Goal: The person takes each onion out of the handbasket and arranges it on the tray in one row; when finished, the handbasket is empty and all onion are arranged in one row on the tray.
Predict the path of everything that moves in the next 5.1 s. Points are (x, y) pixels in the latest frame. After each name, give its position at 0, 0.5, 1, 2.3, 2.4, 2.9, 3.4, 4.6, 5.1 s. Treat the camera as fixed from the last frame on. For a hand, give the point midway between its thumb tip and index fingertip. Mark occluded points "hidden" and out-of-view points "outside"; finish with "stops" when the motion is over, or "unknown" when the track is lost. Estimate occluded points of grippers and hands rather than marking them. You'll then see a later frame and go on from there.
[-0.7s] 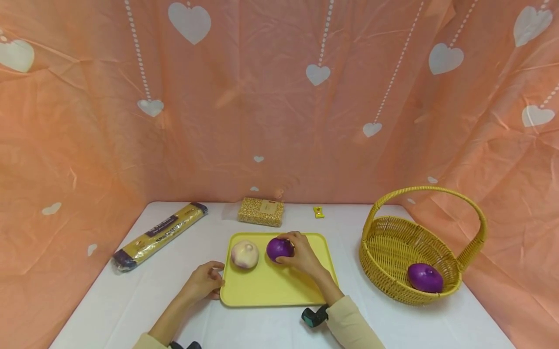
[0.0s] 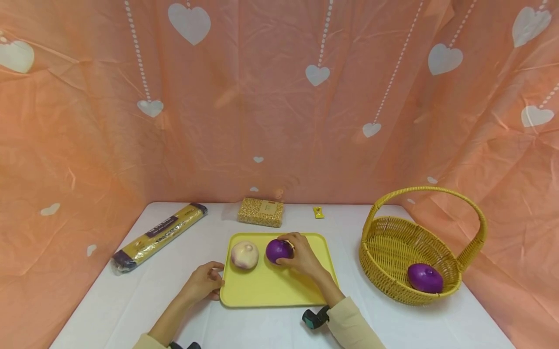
right hand: (274, 251) (277, 246) (291, 241) (349, 233) (353, 233) (369, 235) (388, 238) (412, 242) (418, 246)

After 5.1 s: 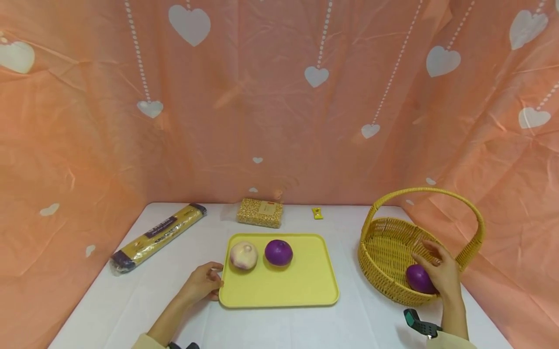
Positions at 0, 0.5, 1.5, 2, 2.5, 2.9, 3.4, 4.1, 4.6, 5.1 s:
purple onion: (422, 279) (422, 279) (422, 279) (421, 280) (419, 279) (416, 275) (415, 266) (403, 252) (381, 246) (352, 241)
right hand: (416, 246) (418, 251) (408, 261) (406, 263) (403, 266) (402, 262) (400, 255) (389, 242) (367, 238) (338, 236)

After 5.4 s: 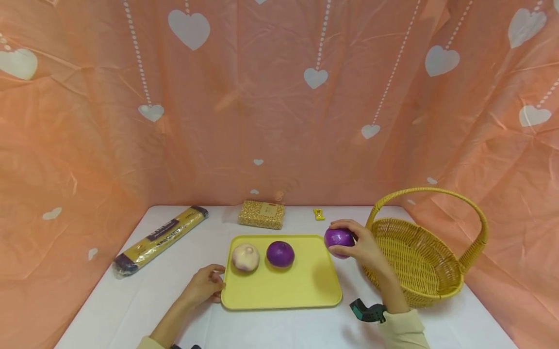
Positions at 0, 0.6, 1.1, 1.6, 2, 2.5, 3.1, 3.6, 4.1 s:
purple onion: (340, 240) (328, 242) (320, 249) (314, 253) stops
right hand: (327, 239) (315, 240) (306, 246) (301, 250) stops

